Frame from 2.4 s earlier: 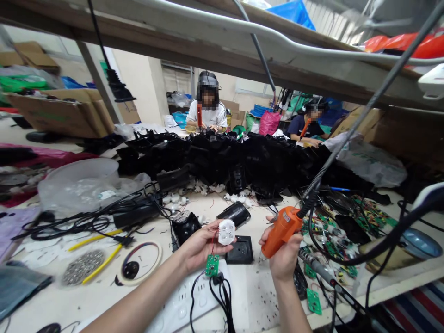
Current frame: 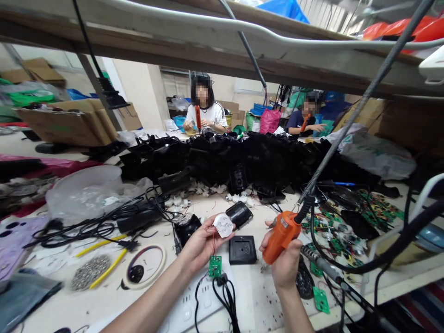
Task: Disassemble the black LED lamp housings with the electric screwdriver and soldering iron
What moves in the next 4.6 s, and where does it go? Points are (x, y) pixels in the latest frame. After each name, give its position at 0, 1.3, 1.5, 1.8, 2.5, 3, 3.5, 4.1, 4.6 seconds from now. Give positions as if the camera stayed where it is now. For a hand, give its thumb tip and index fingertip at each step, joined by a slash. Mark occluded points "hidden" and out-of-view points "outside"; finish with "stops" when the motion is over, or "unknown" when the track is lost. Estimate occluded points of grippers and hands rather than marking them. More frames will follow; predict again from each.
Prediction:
orange electric screwdriver: (281, 237) (287, 238) (285, 237) (285, 235) (282, 233) (292, 230) (277, 226) (275, 219) (271, 222)
white round LED module: (223, 225) (245, 246) (245, 243) (246, 244) (248, 251) stops
green circuit board with black cable: (215, 266) (222, 276) (220, 268) (221, 269) hidden hidden hidden hidden hidden
left hand: (220, 230)/(222, 211) (247, 248)/(248, 240) (246, 245)/(250, 240) (244, 245)/(250, 241) (253, 255)/(250, 248) (251, 261)/(255, 249) (251, 260)/(252, 250) (250, 258)/(253, 251) (252, 255)/(247, 251)
right hand: (302, 244)/(267, 232) (307, 246)/(270, 246) (307, 245)/(270, 242) (307, 244)/(270, 228) (306, 242)/(268, 223) (322, 245)/(272, 219) (297, 234)/(262, 216) (295, 224)/(257, 212) (289, 228)/(253, 214)

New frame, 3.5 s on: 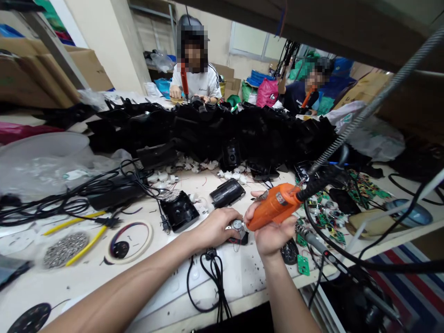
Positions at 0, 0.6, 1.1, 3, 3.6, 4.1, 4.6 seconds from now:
orange electric screwdriver: (273, 206) (271, 199) (266, 201) hidden (253, 198) (241, 196) (229, 191)
right hand: (296, 216)/(256, 195) (294, 205)/(251, 191) (287, 209)/(246, 193) unknown

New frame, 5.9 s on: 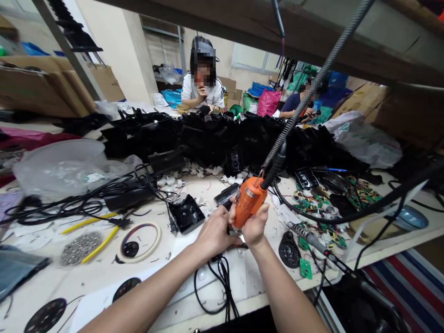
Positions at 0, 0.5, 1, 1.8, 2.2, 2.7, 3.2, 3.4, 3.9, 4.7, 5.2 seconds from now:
orange electric screwdriver: (249, 201) (251, 205) (263, 208) (258, 210) (261, 209) (256, 202) (256, 197) stops
left hand: (240, 238)/(236, 223) (238, 237)/(237, 224) (239, 241)/(233, 233) (234, 238)/(232, 231) (229, 234)/(229, 225) (228, 233)/(231, 229) (230, 232)/(235, 226) stops
right hand: (270, 205)/(230, 208) (271, 213)/(234, 216) (289, 220)/(244, 201) (277, 219)/(240, 204) (281, 220)/(242, 200) (276, 206)/(240, 199) (276, 201)/(239, 194) (272, 199)/(233, 196) (270, 195)/(234, 196) (273, 197)/(236, 198) (274, 198)/(236, 201)

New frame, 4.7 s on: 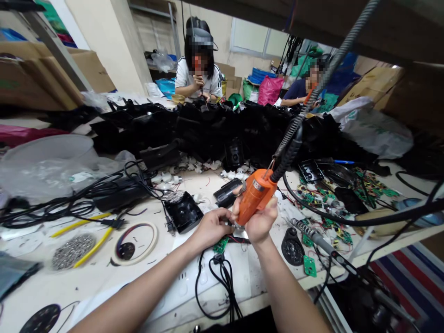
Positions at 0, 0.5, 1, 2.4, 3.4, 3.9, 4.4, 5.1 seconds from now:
orange electric screwdriver: (255, 195) (256, 196) (254, 188) (289, 208) (292, 182) stops
left hand: (232, 231)/(235, 224) (233, 229)/(234, 224) (233, 227)/(233, 226) (235, 231)/(235, 223) (231, 225)/(233, 224) (230, 221)/(232, 225) (232, 224)/(234, 226) (227, 222)/(235, 221)
right hand: (277, 198)/(235, 198) (278, 199)/(236, 201) (274, 185)/(233, 188) (307, 216)/(275, 202) (242, 240)/(242, 207) (239, 242)/(237, 213) (244, 230)/(238, 220) (243, 230)/(238, 220)

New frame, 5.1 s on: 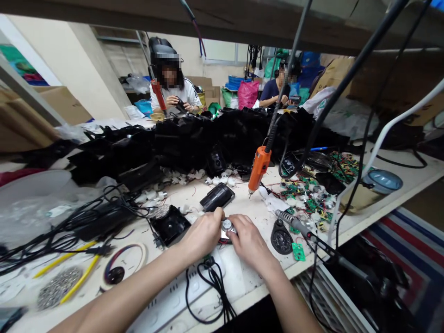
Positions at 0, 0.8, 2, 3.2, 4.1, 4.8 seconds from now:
yellow-handled cutting pliers: (76, 262) (76, 262) (93, 255) hidden hidden (193, 241)
left hand: (215, 226)/(222, 224) (216, 229)/(223, 224) (81, 274)/(82, 275) unknown

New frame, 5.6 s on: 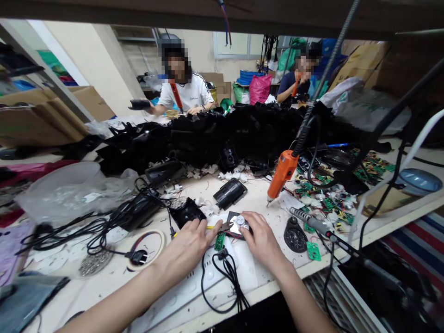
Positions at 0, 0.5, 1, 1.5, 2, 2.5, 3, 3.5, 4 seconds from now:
orange electric screwdriver: (282, 174) (282, 174) (282, 174) (282, 174) (282, 174) (282, 174) (282, 174) (277, 188) (296, 208)
yellow-handled cutting pliers: (208, 230) (210, 236) (217, 271) (248, 282) (191, 246) (183, 248) stops
small metal screw: hidden hidden hidden hidden hidden hidden hidden (161, 243) (235, 264)
left hand: (199, 236)/(220, 222) (205, 237)/(225, 221) (201, 283)/(231, 255) outside/(277, 299) (187, 260)/(199, 236) (90, 263)/(86, 268) unknown
right hand: (244, 226)/(238, 216) (239, 228)/(238, 218) (241, 229)/(237, 217) (245, 230)/(236, 216) (245, 229)/(238, 218) (244, 229)/(240, 218) (278, 181)/(302, 166) (259, 188)/(266, 175) (350, 206)/(266, 192)

